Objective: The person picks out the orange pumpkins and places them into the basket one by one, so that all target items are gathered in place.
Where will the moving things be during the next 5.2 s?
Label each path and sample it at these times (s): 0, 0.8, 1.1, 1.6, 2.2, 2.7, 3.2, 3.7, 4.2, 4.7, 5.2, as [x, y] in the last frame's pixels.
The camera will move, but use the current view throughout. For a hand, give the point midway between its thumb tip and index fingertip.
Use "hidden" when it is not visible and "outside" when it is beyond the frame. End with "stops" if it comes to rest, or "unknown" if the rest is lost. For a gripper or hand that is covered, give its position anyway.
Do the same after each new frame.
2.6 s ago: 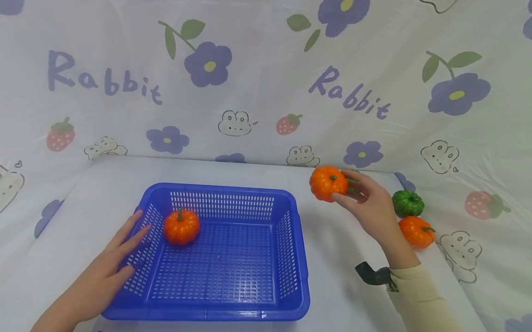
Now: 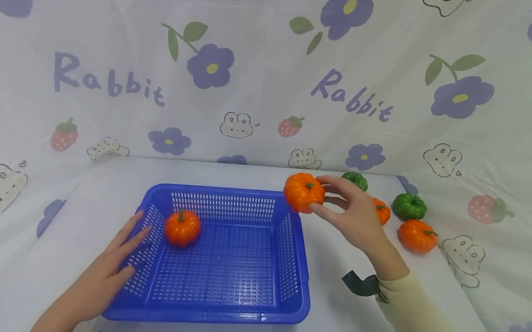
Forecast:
small orange pumpkin: [303, 193] [293, 198] [291, 200] [283, 204] [272, 209] [268, 217] [264, 223] [264, 231] stops
right hand: [314, 189] [305, 195] [302, 195] [295, 199] [283, 205] [279, 211] [272, 217] [271, 224] [271, 226] [280, 211] [330, 195]

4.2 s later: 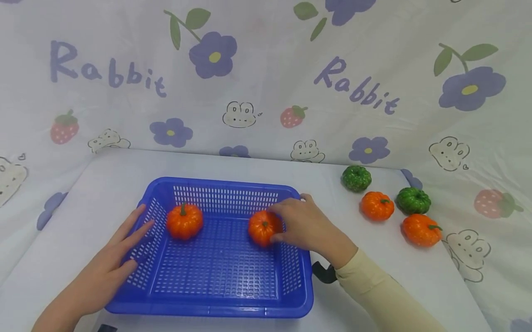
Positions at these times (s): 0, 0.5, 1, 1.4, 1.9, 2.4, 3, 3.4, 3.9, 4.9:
right hand: [273, 220] [282, 206] [333, 190] [368, 189] [379, 189] [387, 188] [385, 189] [382, 192] [377, 196] [376, 200]

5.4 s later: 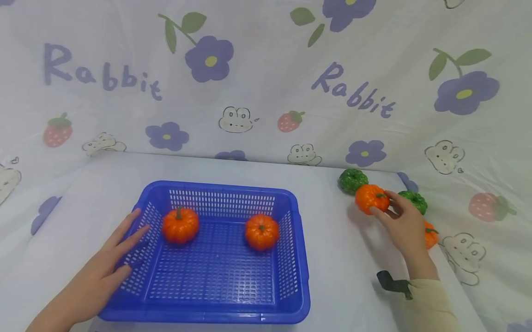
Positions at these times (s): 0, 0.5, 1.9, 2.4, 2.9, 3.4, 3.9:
orange pumpkin: [372, 199] [368, 190] [361, 183] [350, 183] [338, 184] [320, 186] [299, 188]
right hand: [373, 196] [370, 188] [363, 181] [354, 181] [344, 182] [328, 184] [310, 186]

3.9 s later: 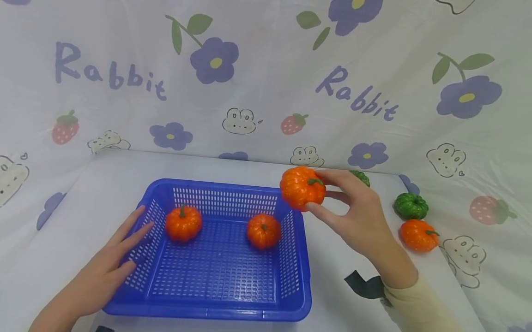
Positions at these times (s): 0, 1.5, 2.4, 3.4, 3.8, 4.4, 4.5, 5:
orange pumpkin: [303, 188] [234, 198] [194, 216] [176, 241] [173, 258] [169, 274] stops
right hand: [312, 187] [248, 195] [210, 210] [193, 233] [191, 246] [190, 258] [190, 259] [193, 249]

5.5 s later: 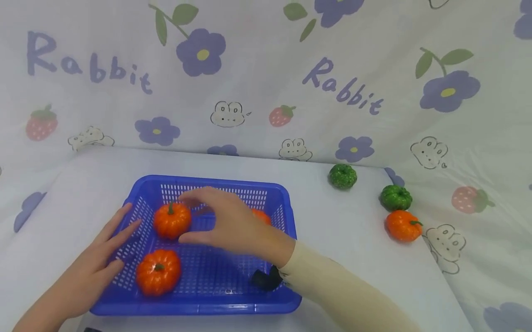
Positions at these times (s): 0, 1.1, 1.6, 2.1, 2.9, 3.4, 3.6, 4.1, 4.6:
right hand: [192, 214] [303, 186] [326, 189] [371, 199] [411, 207] [419, 213] [415, 215] [407, 218] [405, 219]

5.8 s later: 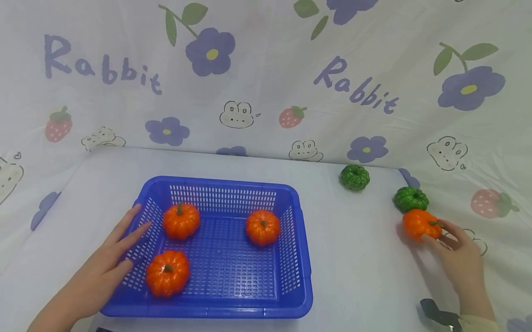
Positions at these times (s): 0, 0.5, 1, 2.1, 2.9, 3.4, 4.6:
orange pumpkin: [421, 225] [424, 222] [418, 217] [403, 208] [396, 204] [389, 202] [362, 206]
right hand: [422, 221] [422, 217] [418, 212] [406, 205] [398, 202] [392, 200] [367, 204]

